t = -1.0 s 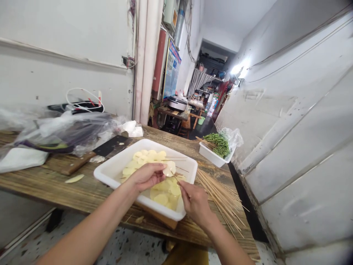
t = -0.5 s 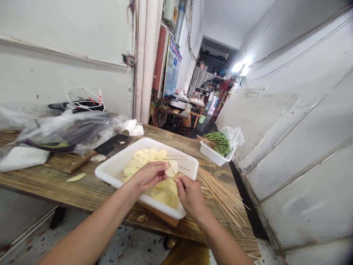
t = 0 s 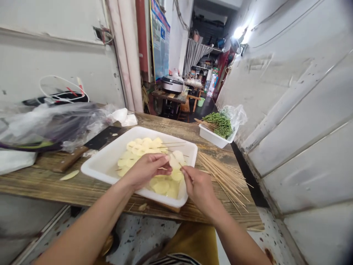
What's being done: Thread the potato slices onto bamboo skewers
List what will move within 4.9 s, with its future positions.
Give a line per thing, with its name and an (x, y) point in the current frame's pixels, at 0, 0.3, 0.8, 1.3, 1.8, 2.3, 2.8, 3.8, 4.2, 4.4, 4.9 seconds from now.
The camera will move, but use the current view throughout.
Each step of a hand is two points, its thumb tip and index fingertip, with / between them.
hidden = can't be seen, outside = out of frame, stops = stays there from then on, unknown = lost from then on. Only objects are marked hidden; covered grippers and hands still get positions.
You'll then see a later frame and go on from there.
bamboo skewer: (181, 166) (183, 156) (182, 170) (182, 174) (181, 173) (181, 172) (177, 170) (176, 168) (177, 164) stops
round potato slice: (176, 160) (182, 155) (183, 172) (184, 180) (184, 180) (184, 177) (179, 175) (181, 175) (183, 170) stops
round potato slice: hidden hidden (169, 160) (163, 151) (164, 151) (167, 152) (163, 152) (157, 151) stops
left hand: (171, 159)/(171, 164) (163, 187)/(165, 181) (170, 161)/(166, 162) (163, 152)/(159, 153) (164, 153)/(162, 155) (165, 154)/(163, 156) (163, 152)/(161, 153) (156, 150)/(155, 151) (156, 152)/(156, 152) (156, 152)/(154, 151) (157, 154)/(156, 155)
right hand: (185, 171)/(180, 175) (189, 167)/(183, 166) (192, 183)/(189, 195) (194, 191)/(191, 204) (193, 191)/(193, 206) (190, 186)/(184, 196) (189, 191)/(183, 195) (193, 189)/(186, 187) (195, 180)/(188, 177) (195, 178)/(188, 173) (195, 176)/(188, 173)

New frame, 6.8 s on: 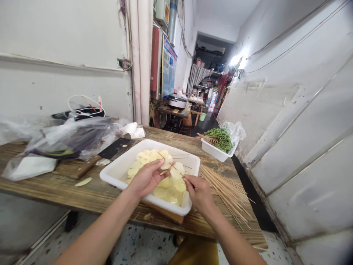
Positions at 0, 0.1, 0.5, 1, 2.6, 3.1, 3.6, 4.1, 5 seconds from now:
bamboo skewer: (176, 169) (176, 169) (190, 166) (191, 166) (195, 171) (198, 173) (186, 181) stops
round potato slice: (180, 183) (179, 183) (189, 165) (193, 168) (199, 177) (201, 178) (190, 188) stops
round potato slice: (177, 170) (177, 169) (182, 153) (186, 156) (191, 166) (194, 166) (181, 175) stops
round potato slice: hidden hidden hidden hidden hidden (180, 168) (173, 159) stops
left hand: (165, 162)/(168, 161) (165, 160)/(167, 160) (176, 177)/(176, 178) (170, 195)/(177, 189) unknown
right hand: (185, 180)/(179, 180) (185, 179)/(179, 178) (194, 175)/(190, 173) (199, 179)/(194, 177) (206, 189)/(201, 187) (207, 191)/(201, 190) (198, 198)/(195, 210) (199, 197)/(198, 210) (198, 197)/(193, 207)

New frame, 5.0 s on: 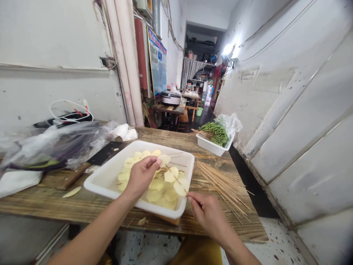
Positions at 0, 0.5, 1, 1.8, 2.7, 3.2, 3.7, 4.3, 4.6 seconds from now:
bamboo skewer: (176, 179) (175, 176) (174, 177) (175, 175) (164, 161) (165, 158) (158, 164) (163, 160) (158, 163)
round potato slice: (181, 186) (179, 181) (177, 184) (180, 181) (165, 160) (168, 164) (161, 169) (166, 166) (161, 170)
round potato slice: (172, 174) (169, 170) (169, 169) (169, 171) (158, 147) (159, 142) (147, 148) (160, 156) (154, 160)
round potato slice: (164, 160) (163, 160) (165, 160) (163, 160) (155, 137) (156, 133) (142, 139) (152, 134) (145, 138)
left hand: (161, 161)/(160, 162) (161, 160)/(159, 161) (163, 162)/(163, 161) (158, 161)/(157, 161) (166, 157)/(170, 154) (166, 160)/(170, 155) (148, 144)/(151, 143) (154, 147)/(162, 145) (140, 134)/(146, 130)
right hand: (191, 198)/(186, 208) (188, 194)/(183, 200) (185, 194)/(180, 202) (191, 193)/(184, 190) (170, 170)/(164, 176) (171, 176)/(165, 183) (167, 179)/(161, 184) (169, 177)/(164, 183) (167, 179)/(161, 185)

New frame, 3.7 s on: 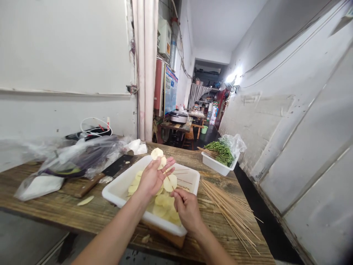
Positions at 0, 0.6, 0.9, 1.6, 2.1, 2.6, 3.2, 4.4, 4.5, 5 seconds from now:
bamboo skewer: (168, 177) (172, 174) (168, 177) (172, 176) (188, 175) (200, 177) (191, 197) (189, 198) stops
round potato slice: (170, 183) (174, 180) (170, 183) (173, 182) (188, 181) (202, 185) (199, 210) (194, 208) stops
round potato slice: (161, 162) (170, 170) (165, 174) (168, 172) (185, 171) (199, 175) (192, 199) (187, 198) stops
round potato slice: (157, 154) (165, 150) (159, 153) (166, 160) (184, 161) (197, 164) (187, 188) (183, 188) (183, 188) (182, 191)
left hand: (161, 159)/(164, 158) (166, 162)/(172, 160) (156, 149)/(160, 147) (165, 156)/(170, 152) (174, 180)/(176, 179) unknown
right hand: (175, 193)/(169, 198) (177, 191)/(172, 197) (175, 193)/(169, 199) (177, 192)/(170, 196) (192, 191)/(186, 194) (205, 198)/(199, 197) (206, 224)/(202, 228) (202, 222)/(197, 230) (202, 222)/(198, 230) (204, 221)/(199, 227)

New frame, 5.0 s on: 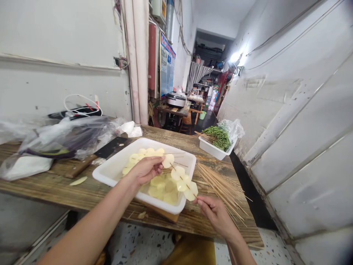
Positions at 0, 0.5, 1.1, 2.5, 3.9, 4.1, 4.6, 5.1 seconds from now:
bamboo skewer: (183, 180) (182, 177) (176, 171) (176, 160) (162, 154) stops
round potato slice: (190, 191) (189, 187) (184, 182) (181, 165) (160, 154) stops
round potato slice: (184, 183) (183, 180) (176, 175) (175, 157) (153, 153) stops
round potato slice: (178, 174) (177, 171) (171, 164) (169, 150) (146, 153) stops
round potato slice: (168, 160) (168, 161) (164, 154) (162, 144) (140, 152) stops
bamboo skewer: hidden hidden hidden hidden hidden hidden (216, 189) (192, 202)
round potato slice: hidden hidden hidden hidden hidden hidden (175, 184) (177, 165)
left hand: (165, 159)/(164, 159) (165, 160)/(164, 160) (160, 153)/(160, 151) (131, 150)/(129, 146) (166, 203)/(175, 189) (166, 200)/(173, 192) (176, 180)/(173, 184) (178, 166)/(172, 165)
right hand: (199, 202)/(193, 206) (197, 196)/(191, 199) (191, 192)/(188, 201) (189, 175)/(186, 175) (218, 192)/(218, 195) (220, 191)/(219, 194) (217, 190)/(214, 188) (195, 207)/(189, 206)

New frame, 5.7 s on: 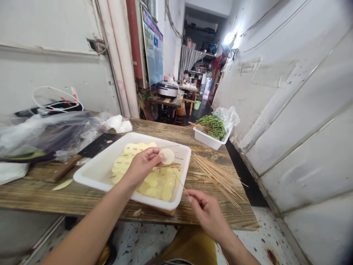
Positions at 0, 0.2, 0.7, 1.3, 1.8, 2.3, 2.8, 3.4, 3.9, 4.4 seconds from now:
bamboo skewer: (186, 192) (186, 192) (183, 189) (181, 188) (179, 185) (178, 180) (180, 175) (192, 158) (183, 186) (179, 190)
round potato slice: (167, 156) (167, 157) (168, 157) (164, 156) (165, 158) (171, 161) (174, 163) (198, 168) (189, 192) (186, 195)
round potato slice: hidden hidden hidden hidden hidden hidden hidden (178, 177) (154, 160) (149, 157)
left hand: (167, 156)/(164, 154) (167, 158)/(163, 154) (168, 160)/(164, 157) (163, 155)/(162, 156) (165, 157)/(164, 158) (168, 159)/(167, 164) (169, 162)/(168, 167) (175, 185)/(182, 175) (155, 157)/(153, 157) (149, 155)/(144, 154)
right hand: (189, 197)/(181, 193) (189, 197)/(181, 193) (187, 194)/(179, 192) (184, 194)/(178, 191) (181, 191)/(176, 189) (180, 184)/(174, 186) (188, 190)/(181, 192) (199, 178)/(195, 182) (195, 200)/(192, 208) (192, 206)/(189, 215)

